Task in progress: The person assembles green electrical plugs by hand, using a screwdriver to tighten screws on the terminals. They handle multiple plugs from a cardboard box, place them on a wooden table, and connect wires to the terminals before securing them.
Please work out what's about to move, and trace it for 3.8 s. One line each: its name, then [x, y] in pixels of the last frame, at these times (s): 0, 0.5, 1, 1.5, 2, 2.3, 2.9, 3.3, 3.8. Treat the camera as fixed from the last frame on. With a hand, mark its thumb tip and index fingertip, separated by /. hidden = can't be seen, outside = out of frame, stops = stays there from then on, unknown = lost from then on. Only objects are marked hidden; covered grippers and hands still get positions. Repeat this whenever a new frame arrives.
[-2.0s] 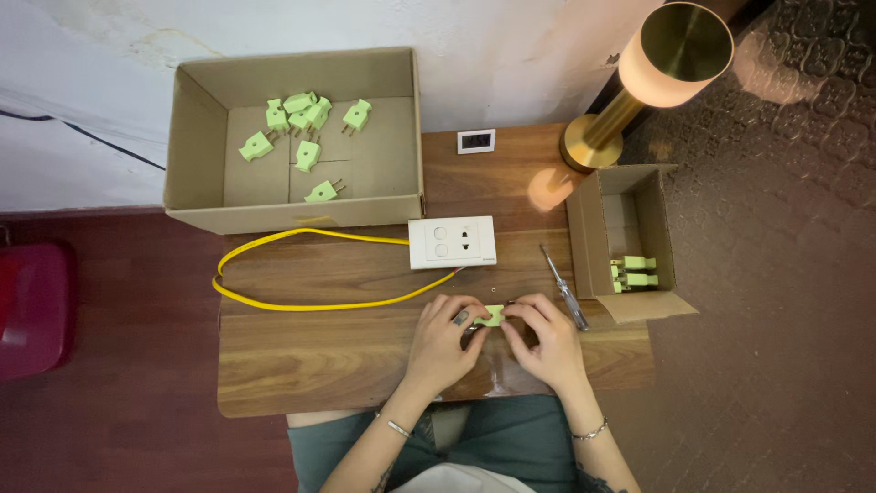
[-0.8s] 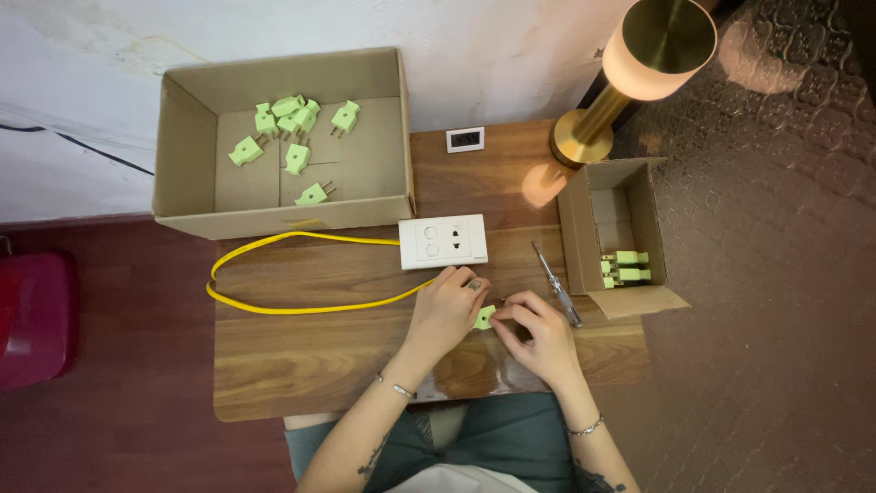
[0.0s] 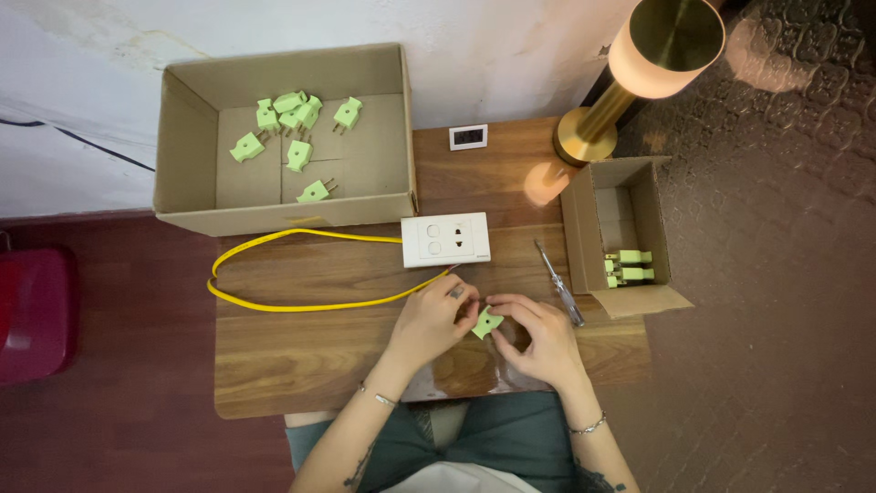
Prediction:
green two-pin plug: [486, 323] [490, 314] [492, 315] [489, 314] [486, 313] [486, 314] [481, 310] stops
left hand: [473, 310]/[471, 301] [478, 322]/[478, 315] [482, 321]/[482, 314] [479, 328]/[481, 315] [478, 332]/[477, 321] [473, 328]/[481, 315] [468, 324]/[481, 315] [466, 313]/[476, 302] [468, 313]/[478, 304]
right hand: [491, 333]/[487, 317] [492, 328]/[491, 304] [492, 329]/[491, 304] [492, 328]/[490, 305] [492, 328]/[491, 304] [491, 327]/[491, 304] [514, 300]/[508, 297] [507, 305]/[504, 303] [512, 305]/[508, 306]

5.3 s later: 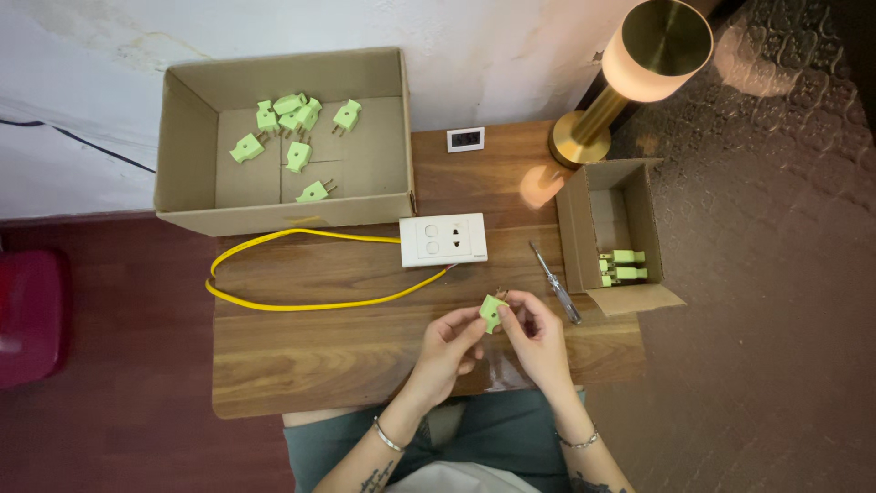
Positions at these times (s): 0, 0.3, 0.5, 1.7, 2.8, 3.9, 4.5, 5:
green two-pin plug: [491, 312] [488, 301] [482, 295] [470, 294] stops
clear-handled tester screwdriver: [554, 283] [554, 283] [554, 283] [532, 317] [518, 321] stops
left hand: [486, 324]/[492, 311] [485, 314]/[485, 300] [479, 308]/[480, 294] [469, 307]/[468, 299] stops
right hand: [500, 309]/[498, 300] [512, 311]/[510, 299] [535, 315]/[534, 309] [561, 335]/[554, 324] [542, 334]/[530, 324] [526, 340]/[534, 334] [525, 333]/[539, 323] [523, 333]/[536, 330]

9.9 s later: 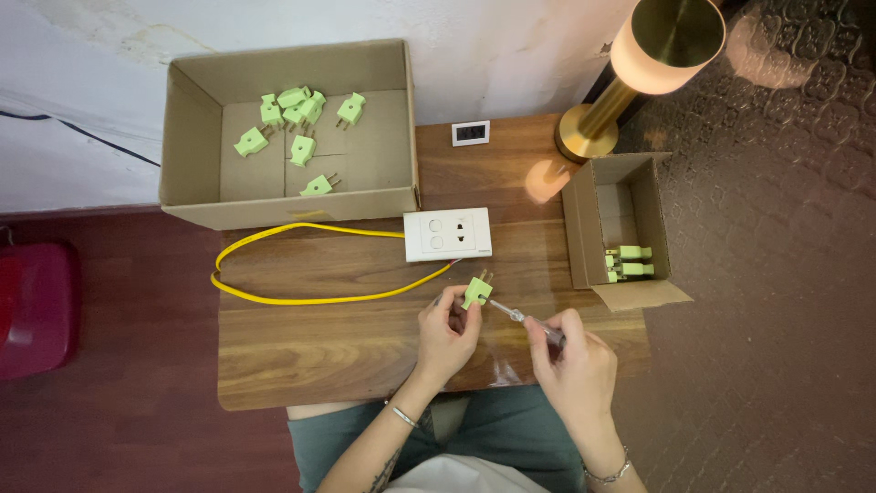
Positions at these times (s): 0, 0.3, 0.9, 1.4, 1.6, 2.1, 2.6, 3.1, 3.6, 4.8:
right hand: [530, 324]/[553, 336] [532, 323]/[551, 331] [527, 336]/[539, 331] [528, 340]/[539, 332] [529, 338]/[537, 334] [524, 328]/[537, 330] [524, 326]/[537, 339] [530, 332]/[537, 329] [522, 336]/[532, 328] [513, 321]/[521, 322]

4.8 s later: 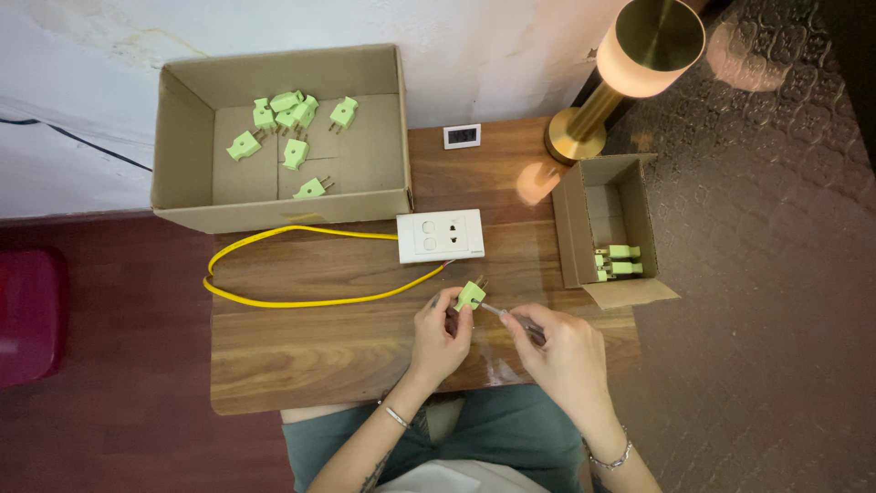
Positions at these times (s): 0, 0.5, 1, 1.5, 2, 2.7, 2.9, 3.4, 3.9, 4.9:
green two-pin plug: [469, 296] [469, 296] [471, 296] [474, 298] [473, 296] [473, 299] [475, 305] [598, 231] hidden hidden
clear-handled tester screwdriver: [513, 318] [513, 317] [516, 320] [526, 320] [551, 304] [527, 276] [529, 276] [534, 304] stops
left hand: [467, 306]/[468, 298] [466, 307]/[468, 299] [467, 308]/[468, 299] [471, 311]/[472, 303] [471, 307]/[471, 304] [470, 311]/[468, 300] [470, 318]/[468, 305] [597, 247]/[592, 230] [598, 216]/[613, 220] [596, 242]/[608, 239]
right hand: [505, 320]/[513, 321] [506, 319]/[514, 323] [508, 318]/[517, 325] [521, 319]/[527, 329] [554, 313]/[561, 315] [522, 293]/[539, 294] [520, 292]/[537, 291] [524, 302]/[541, 299] [527, 305]/[539, 297] [526, 306]/[541, 306]

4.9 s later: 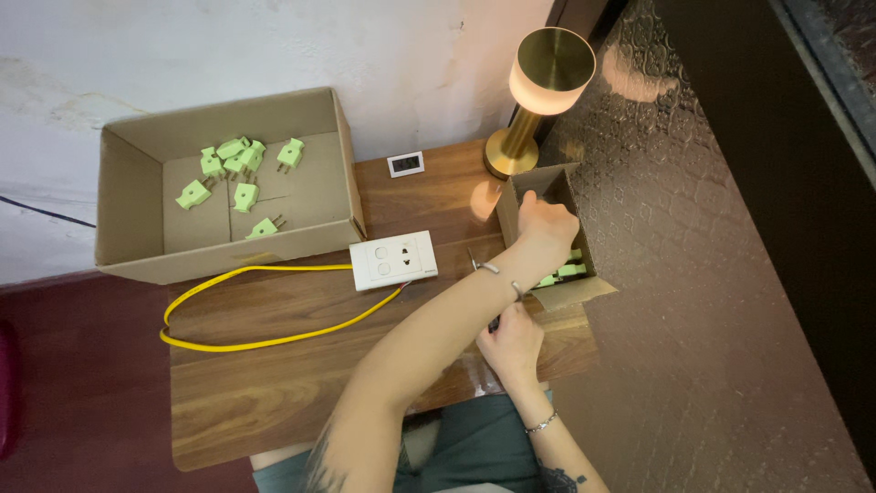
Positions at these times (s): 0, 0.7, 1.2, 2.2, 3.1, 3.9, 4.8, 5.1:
green two-pin plug: [245, 197] [247, 193] [249, 190] [428, 318] stops
clear-handled tester screwdriver: [489, 310] [482, 291] [480, 289] [480, 292] [478, 290] [478, 289] [482, 313] [463, 305]
left hand: [540, 249]/[551, 246] [305, 169]/[303, 174] [248, 199]/[230, 188] [435, 331]/[426, 313] [439, 322]/[429, 303] stops
right hand: [484, 318]/[498, 317] [482, 305]/[487, 299] [482, 304]/[488, 297] [481, 305]/[487, 299] [482, 303]/[488, 299] [475, 306]/[491, 296] [485, 315]/[493, 310] [460, 302]/[464, 299]

